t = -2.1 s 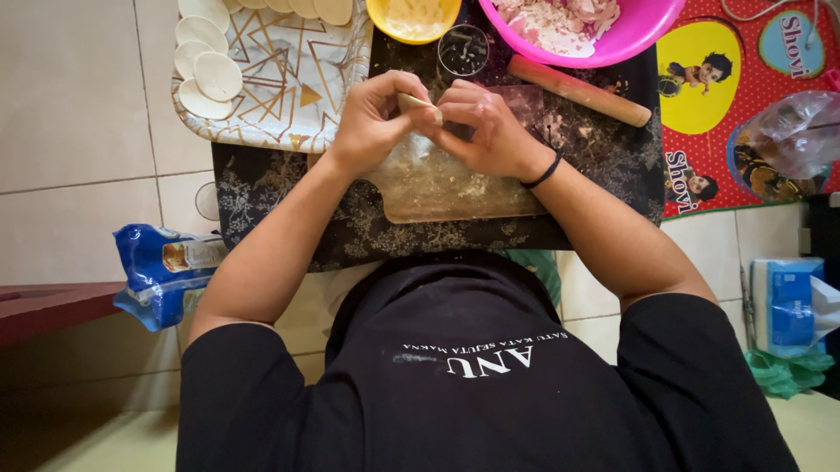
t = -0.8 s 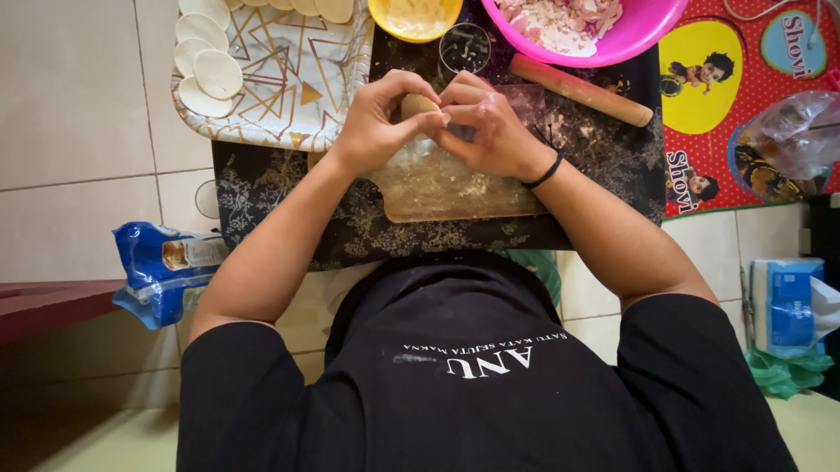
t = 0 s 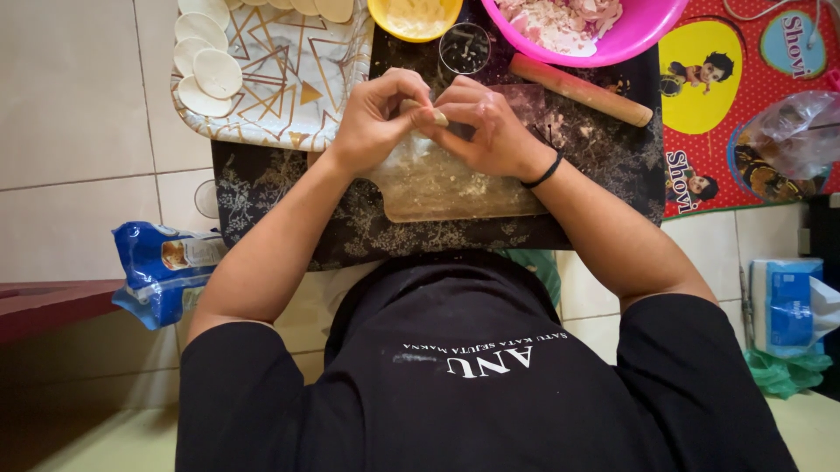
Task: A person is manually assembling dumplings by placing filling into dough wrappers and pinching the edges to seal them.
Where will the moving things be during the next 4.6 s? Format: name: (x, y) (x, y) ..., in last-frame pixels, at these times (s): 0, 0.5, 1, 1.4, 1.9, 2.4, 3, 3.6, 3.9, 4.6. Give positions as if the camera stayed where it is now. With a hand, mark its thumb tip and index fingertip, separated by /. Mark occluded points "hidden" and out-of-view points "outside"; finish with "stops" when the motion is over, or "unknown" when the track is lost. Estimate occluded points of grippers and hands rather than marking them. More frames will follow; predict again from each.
left hand: (437, 118)/(429, 111) (438, 114)/(432, 109) (436, 114)/(433, 104) (432, 102)/(436, 86) (426, 108)/(423, 95) (431, 110)/(431, 97) stops

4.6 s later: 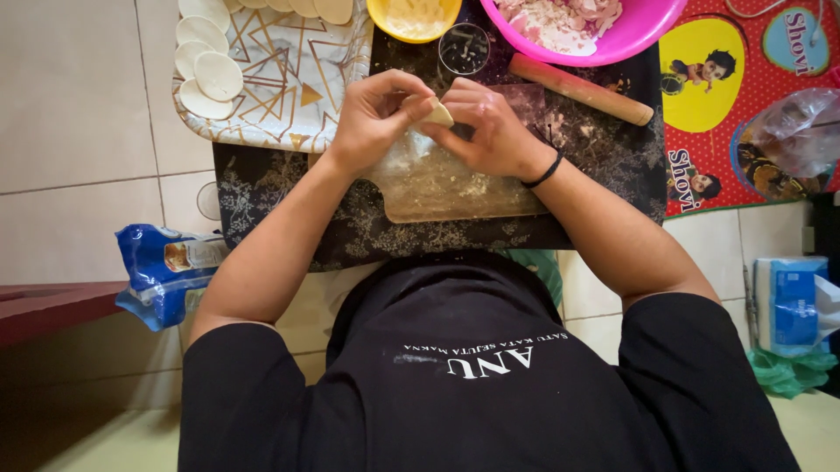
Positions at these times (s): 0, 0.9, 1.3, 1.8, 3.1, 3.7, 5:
round dough wrapper: (434, 113) (428, 103) stops
left hand: (433, 111)/(432, 98) (431, 112)/(431, 84) (434, 114)/(433, 76) (437, 118)/(434, 72) (440, 123)/(439, 85) (438, 124)/(435, 83) (435, 119)/(429, 84)

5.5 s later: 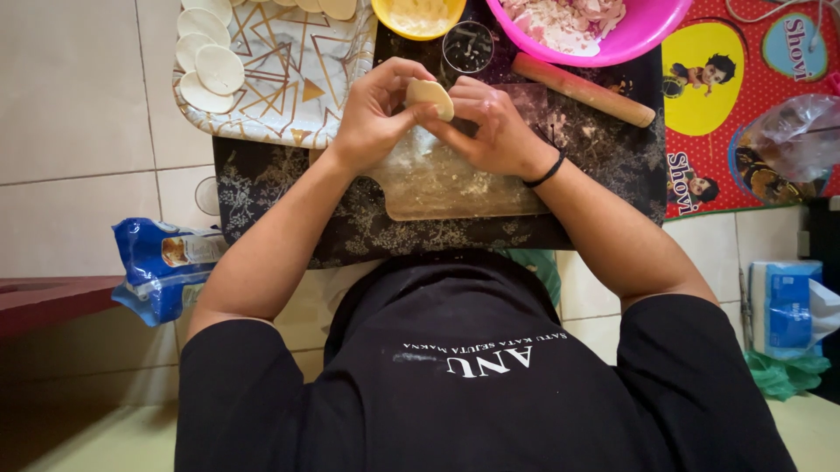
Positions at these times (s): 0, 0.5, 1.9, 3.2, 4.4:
left hand: (439, 114)/(434, 82) (436, 107)/(433, 84) (436, 105)/(435, 99) stops

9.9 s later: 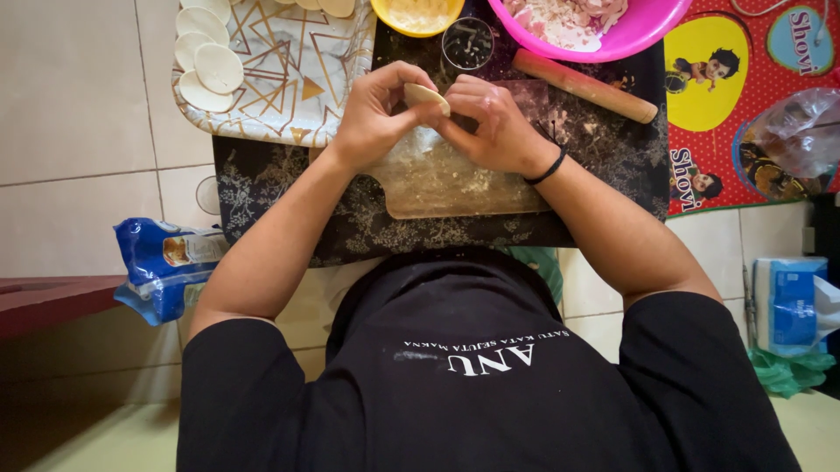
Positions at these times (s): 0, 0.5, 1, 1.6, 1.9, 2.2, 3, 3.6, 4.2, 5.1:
round dough wrapper: (425, 97) (424, 97) (425, 101) (425, 102) (423, 102) (425, 104) (428, 109) (432, 111) (437, 114) (432, 108)
left hand: (441, 115)/(436, 92) (441, 113)/(437, 92) (441, 116)/(438, 94) (442, 117)/(437, 95) (441, 115)/(436, 97) (441, 117)/(437, 95) (439, 114)/(436, 102) (442, 114)/(432, 112) (440, 111)/(431, 112) (439, 115)/(435, 101)

